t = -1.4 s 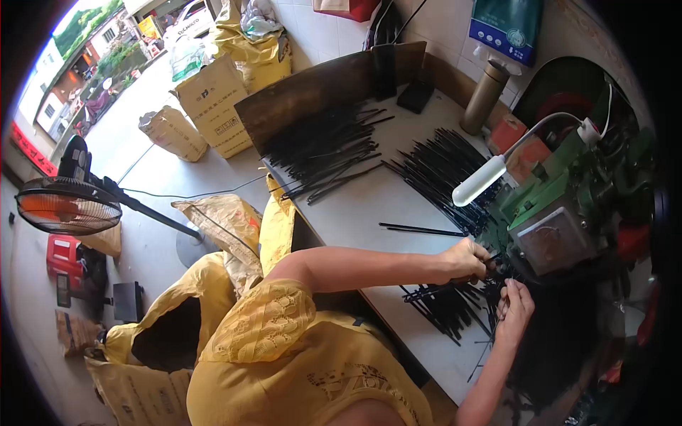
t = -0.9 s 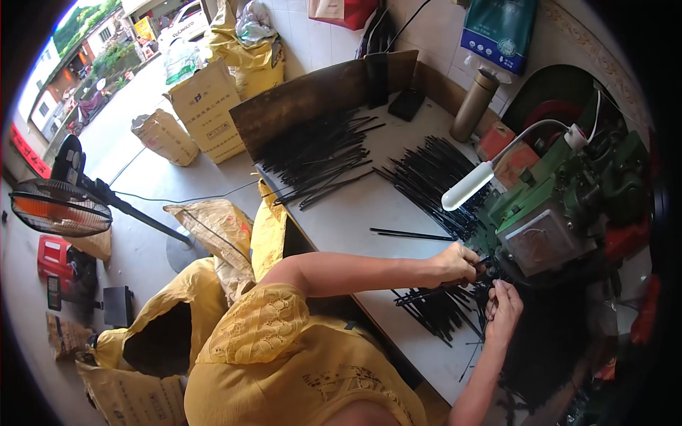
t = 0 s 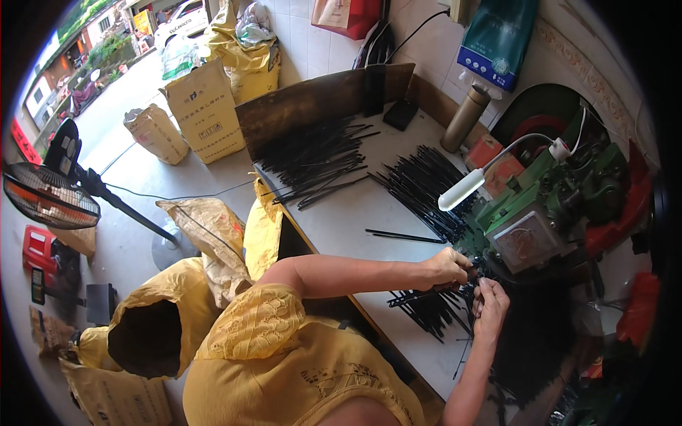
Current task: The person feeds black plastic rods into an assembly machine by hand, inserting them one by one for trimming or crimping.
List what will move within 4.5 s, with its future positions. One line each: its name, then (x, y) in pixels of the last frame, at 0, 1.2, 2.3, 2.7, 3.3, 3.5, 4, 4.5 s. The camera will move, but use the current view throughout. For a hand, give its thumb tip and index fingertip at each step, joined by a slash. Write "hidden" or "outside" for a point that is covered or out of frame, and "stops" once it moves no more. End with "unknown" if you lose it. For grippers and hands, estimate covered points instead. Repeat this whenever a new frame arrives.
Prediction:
black folding rib assembly: (435, 288) (435, 283) (284, 175) (286, 175) (285, 174) (285, 174) (290, 171) (297, 168)
thin black wire rod: hidden hidden (381, 183) (385, 182) (381, 182) (382, 184) (351, 183) (334, 181)
left hand: (464, 281)/(471, 279) (471, 276)/(469, 275) (303, 129)/(305, 125) (305, 129)/(308, 126) (309, 128)/(310, 124) (309, 130)/(309, 126) (309, 125)/(307, 134) (316, 126)/(313, 135)

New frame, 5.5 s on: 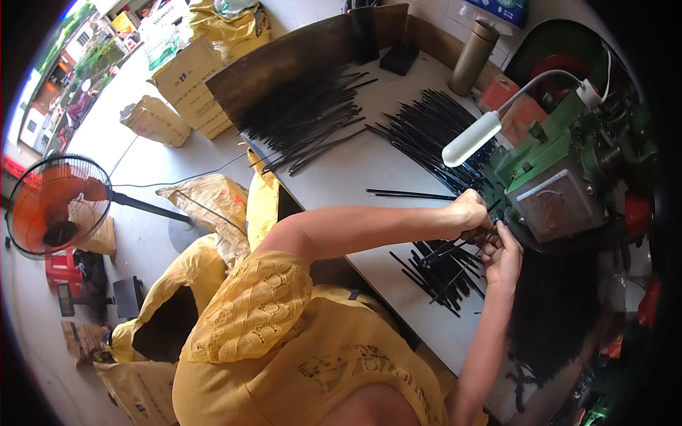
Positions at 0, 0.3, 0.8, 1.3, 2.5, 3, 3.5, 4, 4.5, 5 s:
black folding rib assembly: (458, 241) (464, 248) (457, 265) (411, 230) hidden hidden hidden hidden hidden hidden
long black rib rod: (411, 194) (411, 194) (411, 194) (411, 194) (411, 194) (411, 194) (411, 194) (411, 194) (411, 194) (434, 233)
short black rod: hidden hidden hidden hidden hidden hidden (465, 241) (474, 247) (479, 252) (491, 271)
left hand: (493, 224)/(487, 225) (491, 235)/(487, 234) (483, 256)/(482, 254) (435, 230)/(433, 222) (456, 286)/(464, 283) (456, 281)/(468, 275) (459, 244)/(462, 241) (464, 248)/(468, 244) (469, 256)/(471, 252) (434, 227)/(433, 223)
right hand: (501, 220)/(494, 225) (503, 233)/(496, 238) (499, 289)/(499, 289) (503, 314)/(509, 312) (508, 318)/(512, 319) (492, 311)/(495, 312) (482, 279)/(483, 280) (488, 267)/(481, 267) (487, 265)/(478, 268) (497, 269)/(492, 268)

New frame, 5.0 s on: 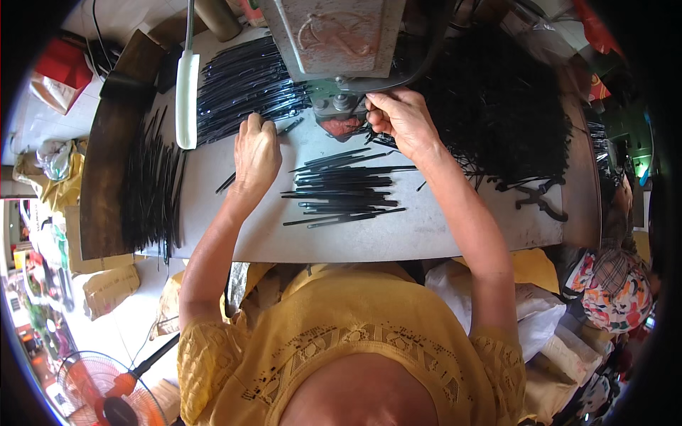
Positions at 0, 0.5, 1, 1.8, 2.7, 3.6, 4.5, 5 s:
long black rib rod: (257, 157) (307, 120) (310, 118) (314, 115) (293, 140) (335, 105) (339, 100) (350, 108)
left hand: (275, 134)/(271, 132) (314, 119)/(313, 103) (320, 122)/(321, 106) (319, 118)/(321, 103) (300, 139)/(301, 147) (323, 98)/(334, 113) (316, 87)/(326, 98) (310, 87)/(317, 96)
right hand: (370, 93)/(365, 98) (378, 92)/(370, 94) (374, 90)/(366, 90) (371, 89)/(365, 88) (374, 117)/(374, 122) (390, 85)/(380, 85) (390, 85)/(377, 85) (390, 112)/(383, 121)

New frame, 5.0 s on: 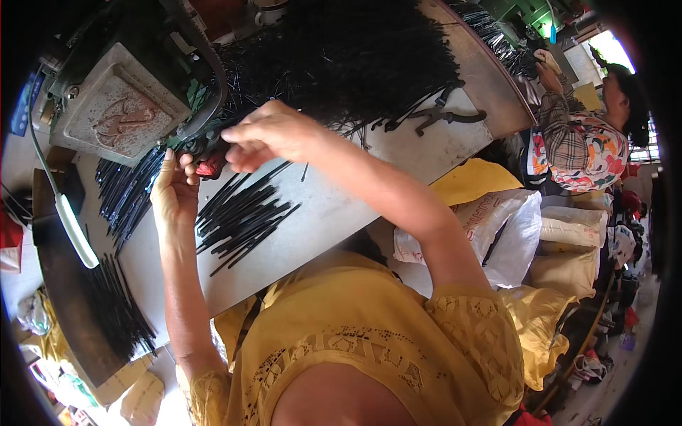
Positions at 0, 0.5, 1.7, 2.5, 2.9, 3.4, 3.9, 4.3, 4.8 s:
long black rib rod: (202, 149) (218, 191) (195, 225) (194, 221) (195, 222) (199, 214) (203, 213) (191, 218) (165, 251)
thin black wire rod: hidden hidden (299, 172) (286, 173) (285, 177) (256, 197) (242, 203) (218, 221) hidden
left hand: (166, 152)/(176, 155) (180, 165)/(181, 162) (191, 177)/(190, 169) (193, 175)/(189, 157) (193, 175)/(193, 166) (196, 168)/(199, 174) (195, 162)/(198, 170) (186, 166)/(188, 176) (157, 227)/(148, 220)
right hand: (232, 132)/(236, 141) (370, 106)/(366, 99) (230, 142)/(220, 131) (197, 143)/(203, 153) (198, 145)/(204, 153) (195, 148)/(204, 159) (193, 149)/(201, 160) (241, 116)/(244, 118) (241, 101)/(250, 102)

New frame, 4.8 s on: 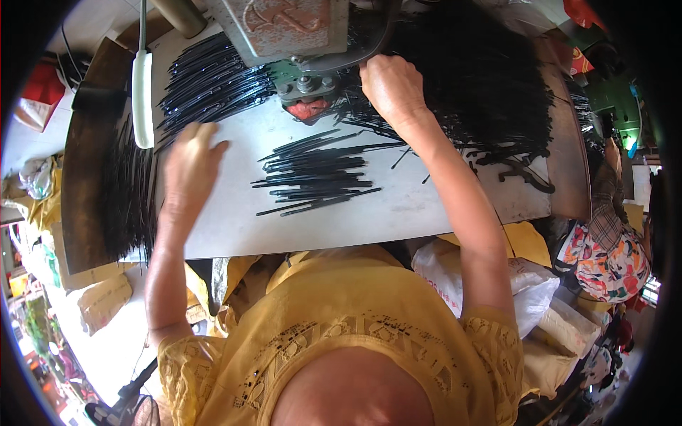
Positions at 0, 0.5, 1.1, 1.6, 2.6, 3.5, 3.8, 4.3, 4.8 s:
long black rib rod: (218, 169) (181, 188) stops
short black rod: hidden hidden (296, 133) (288, 93) (285, 87) (336, 84) hidden hidden hidden
long black rib rod: hidden hidden hidden hidden hidden (220, 107) (267, 86) (276, 91) (277, 90)
left hand: (222, 142)/(215, 131) (298, 140)/(298, 136) (295, 134)/(298, 128) (280, 107)/(279, 99) (278, 99)/(282, 91) (217, 113)/(221, 100) (268, 100)/(271, 87) (279, 98)/(278, 86) (282, 97)/(283, 88)
right hand: (365, 68)/(371, 73) (364, 63)/(365, 68) (416, 54)/(409, 54) (323, 100)/(320, 105) (312, 87)/(310, 91) (337, 77)/(335, 85) (347, 72)/(340, 73) (347, 69)/(337, 67) (342, 69)/(334, 67)

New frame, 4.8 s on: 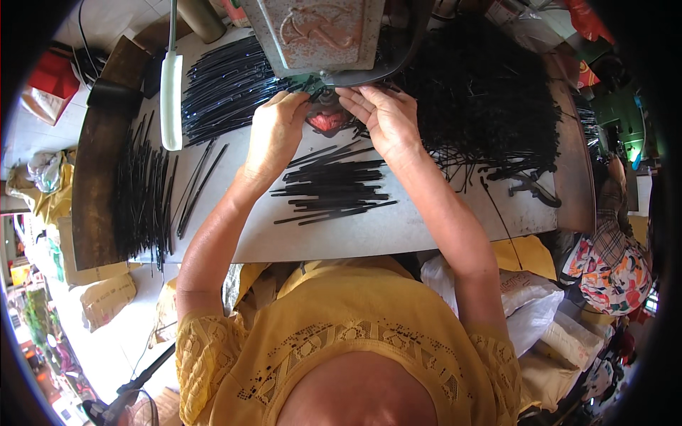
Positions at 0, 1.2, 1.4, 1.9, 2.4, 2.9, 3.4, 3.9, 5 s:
long black rib rod: (302, 100) (287, 163) (321, 158) (326, 94) (312, 91) (318, 100) (309, 157) (298, 162) (294, 162)
left hand: (307, 107)/(308, 98) (298, 145)/(298, 157) (325, 153)/(324, 166) (335, 132)/(330, 118) (296, 88)/(306, 95) (288, 90)/(298, 96) (300, 107)/(304, 105) (312, 121)/(315, 120) (310, 121)/(317, 101)
right hand: (366, 83)/(357, 81) (340, 120)/(340, 124) (329, 122)/(331, 128) (374, 83)/(362, 86) (364, 76)/(351, 79) (413, 128)/(411, 126) (479, 178)/(481, 176) (378, 118)/(374, 103) (338, 93)/(337, 106)

